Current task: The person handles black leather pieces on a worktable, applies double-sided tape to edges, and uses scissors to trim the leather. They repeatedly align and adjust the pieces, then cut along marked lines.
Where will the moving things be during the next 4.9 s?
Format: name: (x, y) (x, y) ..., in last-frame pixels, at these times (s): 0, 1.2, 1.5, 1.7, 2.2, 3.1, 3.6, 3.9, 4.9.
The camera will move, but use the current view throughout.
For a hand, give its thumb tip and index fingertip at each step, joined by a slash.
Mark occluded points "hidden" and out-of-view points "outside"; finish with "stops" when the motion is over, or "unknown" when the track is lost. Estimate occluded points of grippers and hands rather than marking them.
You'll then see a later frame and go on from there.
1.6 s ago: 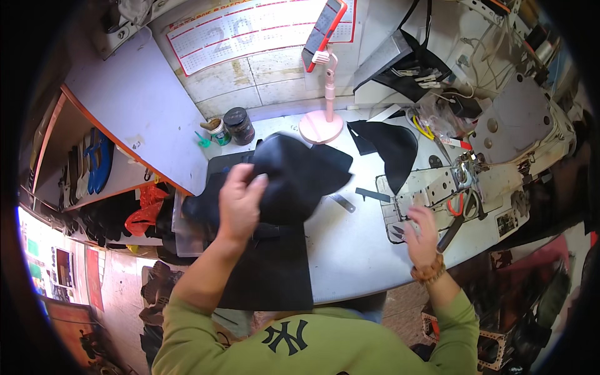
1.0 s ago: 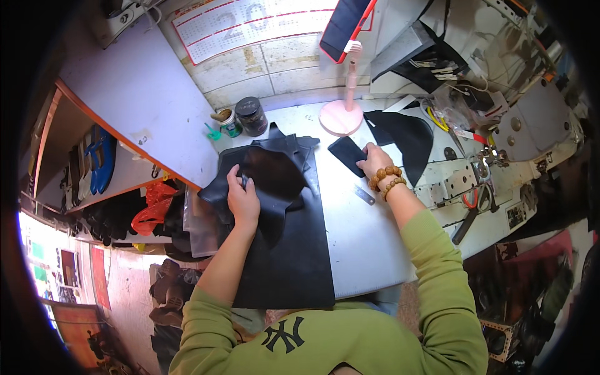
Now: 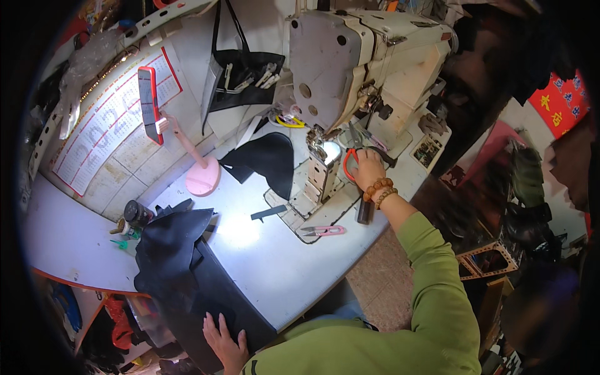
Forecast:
small rectangular black patch: (212, 314) (207, 314) (191, 325) (197, 323) (190, 329) stops
thin roll of double-sided tape: hidden hidden hidden (373, 168) (237, 314) (227, 322) (224, 327) (222, 310) (232, 306)
red-handled scissors: (355, 161) (343, 181) stops
left hand: (239, 333)/(220, 316) (237, 330)/(229, 320) (193, 339)/(192, 336) (205, 344)/(208, 343) (230, 329)/(217, 315) (189, 340)/(181, 338) (207, 327)/(200, 329) (205, 356)/(196, 352) (208, 352)/(205, 356)
right hand: (355, 167)/(357, 155) (341, 116)/(343, 119) (381, 119)/(379, 121) (382, 184)/(381, 178) (253, 303)/(248, 303) (236, 305)/(230, 308) (233, 312)/(231, 314) (235, 295)/(229, 298) (242, 290)/(235, 292)

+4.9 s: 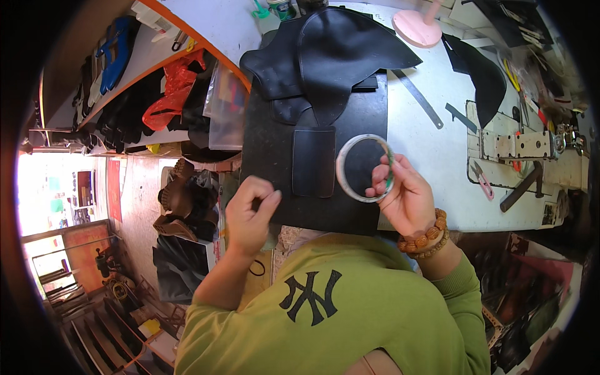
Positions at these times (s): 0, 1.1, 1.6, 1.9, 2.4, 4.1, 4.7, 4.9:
small rectangular black patch: (313, 162) (306, 133) (295, 128) stops
thin roll of double-sided tape: (366, 168) (459, 168) (354, 192) (275, 169) (283, 157) (283, 177) (280, 180) (281, 184)
steel ruler: (420, 99) (420, 99) (420, 99) (408, 82) (443, 115) (455, 194) (466, 108) (464, 107)
left hand: (276, 196)/(269, 200) (297, 135)/(280, 99) (335, 174)/(343, 173) (257, 154)/(269, 151) (264, 148)/(275, 145) (263, 170)/(274, 179) (258, 173)/(271, 182) (258, 175)/(273, 182)
right hand: (397, 162)/(387, 158) (479, 176)/(474, 169) (401, 162)/(396, 156) (412, 99)/(412, 91) (447, 140)/(447, 134) (459, 213)/(459, 209) (470, 125)/(470, 123) (466, 124)/(466, 122)

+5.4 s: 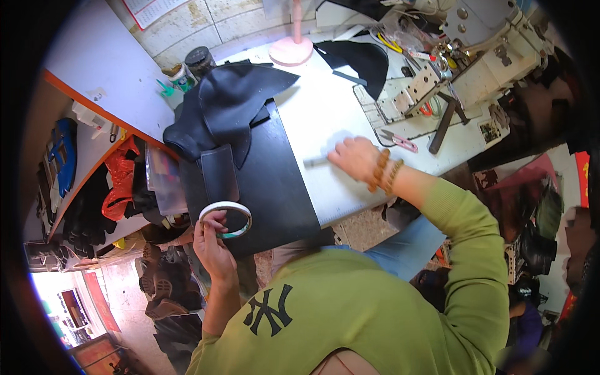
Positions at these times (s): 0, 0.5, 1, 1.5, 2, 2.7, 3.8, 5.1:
small rectangular black patch: (219, 174) (219, 174) (219, 174) (219, 174) (219, 174) (219, 174) (223, 178) (266, 198)
thin roll of double-sided tape: (227, 219) (229, 214) (245, 215) (242, 202) (240, 201) (241, 206) (305, 206) (286, 198)
steel ruler: (321, 160) (424, 168) hidden hidden hidden hidden hidden hidden
right hand: (342, 161)/(337, 157) (421, 171)/(424, 171) (380, 147)/(380, 139) (260, 226)/(248, 209) (262, 222)/(248, 199) (245, 210)/(233, 187) (304, 197)/(303, 196) (262, 174)/(269, 181)

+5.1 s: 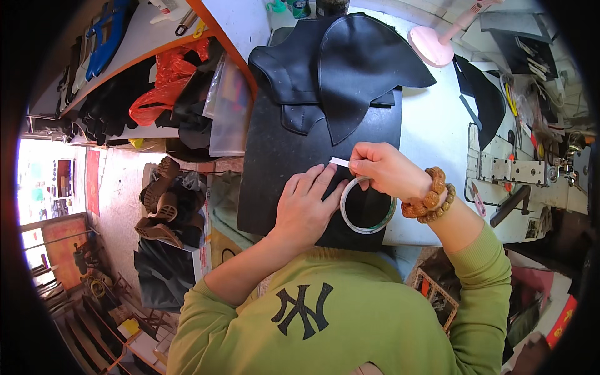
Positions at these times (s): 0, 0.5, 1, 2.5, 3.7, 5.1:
small rectangular black patch: (345, 192) (347, 189) (346, 187) (352, 194) (350, 198) (384, 199)
thin roll of double-sided tape: (367, 204) (371, 198) (375, 199) (388, 198) (394, 203) (456, 175)
left hand: (338, 203)/(342, 180) (335, 208)/(339, 178) (334, 207)/(305, 152) (338, 208)/(340, 179) (359, 166)/(364, 149) (384, 161)/(393, 154)
right hand: (354, 164)/(358, 175) (353, 160)/(355, 170) (352, 164)/(356, 172) (360, 163)/(372, 165) (377, 173)/(383, 171) (394, 171)/(391, 164)

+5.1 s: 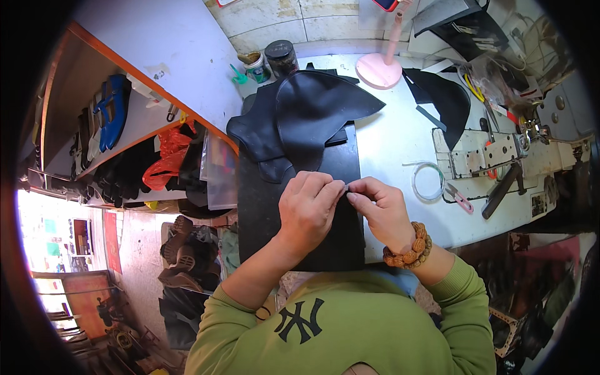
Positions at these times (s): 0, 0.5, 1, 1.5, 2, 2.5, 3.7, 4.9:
large curved black leather piece: (317, 111) (317, 111) (317, 111) (317, 112) (325, 113) (299, 215) (302, 207) (301, 205)
small rectangular black patch: (345, 220) (352, 224) (354, 217) (369, 229) (370, 240) (359, 232) (354, 213) (355, 213)
left hand: (337, 189)/(339, 182) (340, 197)/(341, 193) (253, 209)/(256, 211) (293, 169)/(311, 153) (307, 153)/(322, 142) (293, 263)/(301, 242) (297, 250)/(316, 232) (297, 248)/(317, 235)
right hand: (349, 196)/(347, 190) (351, 201)/(350, 196) (361, 188)/(357, 186) (377, 201)/(374, 201) (373, 217)/(371, 216) (354, 212)/(351, 209) (342, 230)/(333, 218) (343, 231)/(334, 219)

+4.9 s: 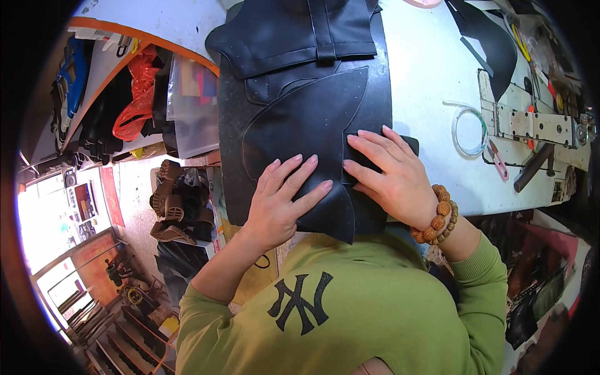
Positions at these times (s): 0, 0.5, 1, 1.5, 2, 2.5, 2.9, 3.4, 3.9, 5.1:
large curved black leather piece: (305, 142) (306, 142) (307, 149) (307, 149) (307, 149) (307, 149) (307, 149) (307, 149) (307, 149) (293, 109)
black leather boot upper with strap: (298, 33) (298, 33) (298, 33) (298, 33) (317, 22) (310, 26) (273, 38) outside stops
black leather boot side panel: (277, 85) (277, 85) (277, 85) (277, 85) (277, 85) (253, 87) (167, 102) hidden (454, 206) (393, 165)
left hand: (300, 201)/(326, 185) (301, 201)/(327, 184) (304, 208)/(326, 185) (259, 127)/(243, 97) (262, 80)/(254, 51) (234, 74)/(232, 52) (170, 67)/(158, 52) unknown
right hand: (362, 182)/(351, 166) (361, 183)/(351, 161) (361, 185)/(341, 153) (358, 200)/(343, 180) (354, 204)/(340, 178) (353, 202)/(340, 177) (350, 203)/(336, 174) (309, 65)/(310, 51) (528, 184)/(504, 133) (409, 120)/(399, 112)

